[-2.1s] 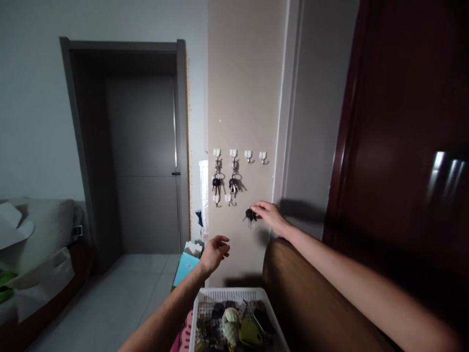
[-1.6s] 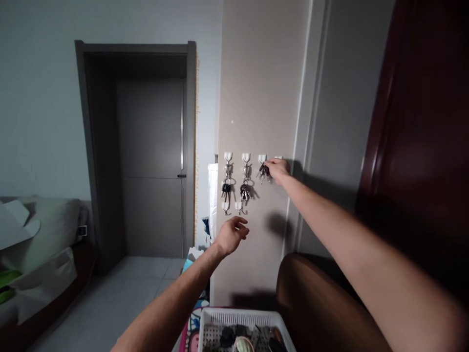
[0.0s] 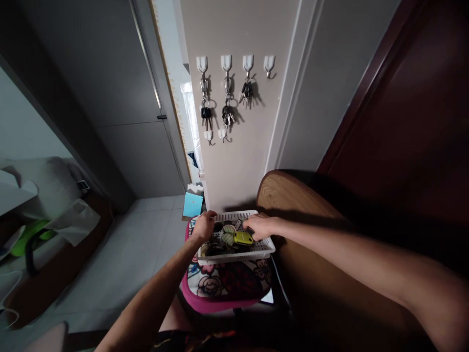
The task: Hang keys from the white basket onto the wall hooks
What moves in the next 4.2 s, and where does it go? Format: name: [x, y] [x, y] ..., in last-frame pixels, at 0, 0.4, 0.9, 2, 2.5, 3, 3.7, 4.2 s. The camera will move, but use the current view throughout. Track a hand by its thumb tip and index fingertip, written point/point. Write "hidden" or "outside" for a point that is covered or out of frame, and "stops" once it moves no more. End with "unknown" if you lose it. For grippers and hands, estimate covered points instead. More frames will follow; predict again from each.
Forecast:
bunch of black-headed keys: hidden hidden hidden [232, 197] [264, 120] [266, 85] [266, 94] [266, 94]
left hand: [212, 223]/[217, 217] [218, 232]/[221, 226] unknown
right hand: [255, 240]/[244, 231] [254, 230]/[244, 230] [250, 225]/[242, 226] [238, 195]/[237, 198] [266, 112]/[264, 115] [270, 75]/[266, 76] [248, 206]/[242, 206] [252, 241]/[245, 230]

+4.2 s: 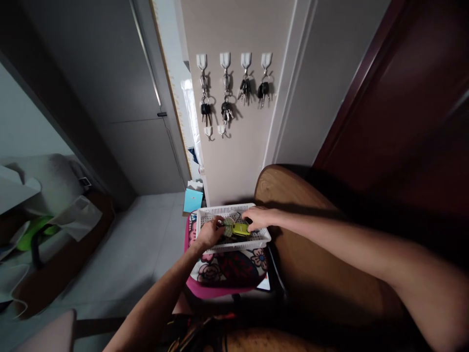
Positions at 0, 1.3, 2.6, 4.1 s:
key bunch with black strap: hidden hidden [228, 228] [228, 242]
left hand: [223, 229]/[225, 222] [225, 234]/[230, 224] [224, 203]/[221, 197] [235, 235]/[240, 237]
right hand: [250, 231]/[244, 221] [242, 224]/[243, 220] [228, 211]/[226, 213] [246, 225]/[237, 223]

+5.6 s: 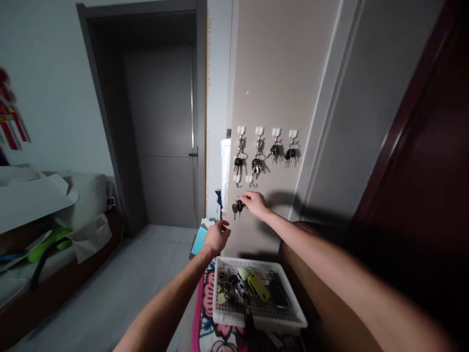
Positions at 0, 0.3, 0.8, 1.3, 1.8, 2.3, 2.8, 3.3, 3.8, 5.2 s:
small ring of short black keys: [237, 206] [235, 192] [236, 196] stops
key ring with large black fob: [277, 292] [277, 292] [277, 292] [275, 291] [275, 299] [271, 289] [263, 277] [254, 268] [250, 202] [249, 200]
left hand: [228, 232]/[230, 226] [229, 227]/[231, 222] [228, 245]/[230, 240] [236, 284]/[238, 275] [236, 288]/[238, 281] [238, 283]/[241, 277] [263, 272]/[262, 261] [255, 261]/[256, 254] [247, 225]/[248, 217] [239, 286]/[245, 282]
right hand: [240, 198]/[238, 200] [238, 187]/[236, 188] [245, 199]/[242, 199] [274, 295]/[267, 282] [269, 291]/[262, 280] [261, 277]/[255, 273] [254, 259]/[248, 259] [256, 248]/[255, 251] [253, 190]/[251, 191] [278, 300]/[271, 295]

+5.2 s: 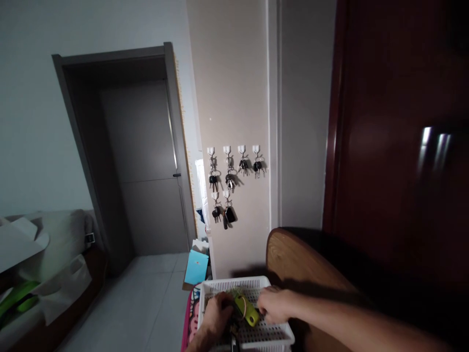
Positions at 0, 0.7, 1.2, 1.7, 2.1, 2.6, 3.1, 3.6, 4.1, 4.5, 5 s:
small ring of short black keys: [216, 212] [216, 212] [216, 212] [216, 212] [216, 212] [216, 212] [216, 213] [217, 212] [212, 193] [224, 245] hidden
key ring with large black fob: [229, 214] [229, 214] [229, 214] [229, 214] [229, 214] [229, 214] [230, 217] [226, 217] [228, 199] [234, 236] hidden
left hand: [228, 311]/[234, 305] [229, 330]/[233, 312] [227, 328]/[231, 313] [225, 317]/[225, 297] [231, 315]/[237, 306] [215, 228]/[213, 223] [218, 215]/[220, 218] [220, 214]/[223, 216] [216, 195]/[219, 198] [224, 240]/[225, 244] [222, 194]/[219, 194]
right hand: [268, 319]/[262, 315] [264, 312]/[260, 311] [263, 310]/[262, 307] [261, 303]/[261, 300] [261, 330]/[258, 326] [238, 226]/[238, 224] [232, 215]/[232, 215] [224, 216]/[224, 217] [228, 194]/[227, 196] [231, 231]/[231, 235] [229, 185]/[230, 182]

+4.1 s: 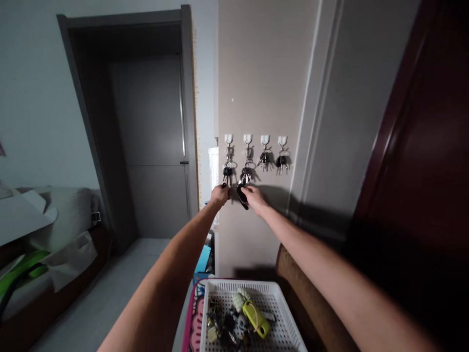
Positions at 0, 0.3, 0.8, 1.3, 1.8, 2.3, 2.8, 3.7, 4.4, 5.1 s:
small bunch of black and silver keys: [265, 158] [265, 158] [265, 158] [265, 158] [265, 158] [265, 157] [268, 133] hidden hidden hidden
bunch of black-headed keys: [281, 161] [281, 161] [281, 161] [281, 161] [281, 161] [281, 161] [281, 161] [284, 154] [262, 290] hidden
small ring of short black keys: [224, 186] [237, 246] hidden hidden hidden hidden hidden hidden hidden hidden
key ring with large black fob: [242, 195] [248, 238] hidden hidden hidden hidden hidden hidden hidden hidden
black keys on a metal clip: [228, 170] [228, 170] [228, 171] [224, 142] [232, 230] hidden hidden hidden hidden hidden
silver and black keys on a metal clip: [246, 173] [246, 173] [247, 173] [253, 149] [246, 242] hidden hidden hidden hidden hidden
left hand: [229, 189]/[232, 193] [236, 240]/[237, 245] [236, 188]/[232, 188] [231, 142]/[230, 142] [236, 238]/[237, 238] [239, 288]/[242, 279] [238, 274]/[240, 267] [220, 334]/[229, 322] [220, 318]/[223, 311] [240, 313]/[236, 293]
right hand: [242, 189]/[240, 191] [245, 232]/[244, 235] [245, 179]/[246, 175] [254, 136]/[251, 139] [243, 229]/[241, 234] [263, 161]/[267, 157] [270, 132]/[270, 136] [279, 148]/[279, 151] [267, 292]/[257, 286] [274, 329]/[265, 320]

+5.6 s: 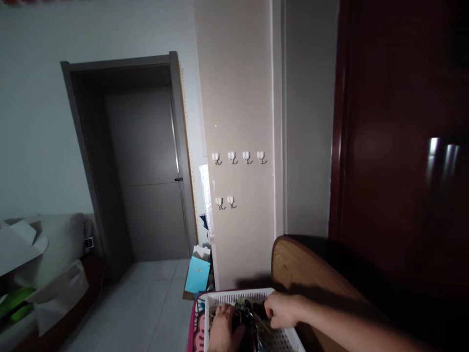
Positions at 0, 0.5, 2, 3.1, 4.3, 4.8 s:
silver and black keys on a metal clip: hidden hidden hidden [244, 276] [217, 181] [218, 185]
left hand: [240, 330]/[240, 315] [220, 304]/[225, 303] [248, 321]/[250, 311] [236, 294]/[236, 282] [216, 194]/[215, 187] [225, 233]/[225, 226]
right hand: [277, 325]/[271, 324] [260, 326]/[256, 320] [265, 318]/[255, 303] unknown

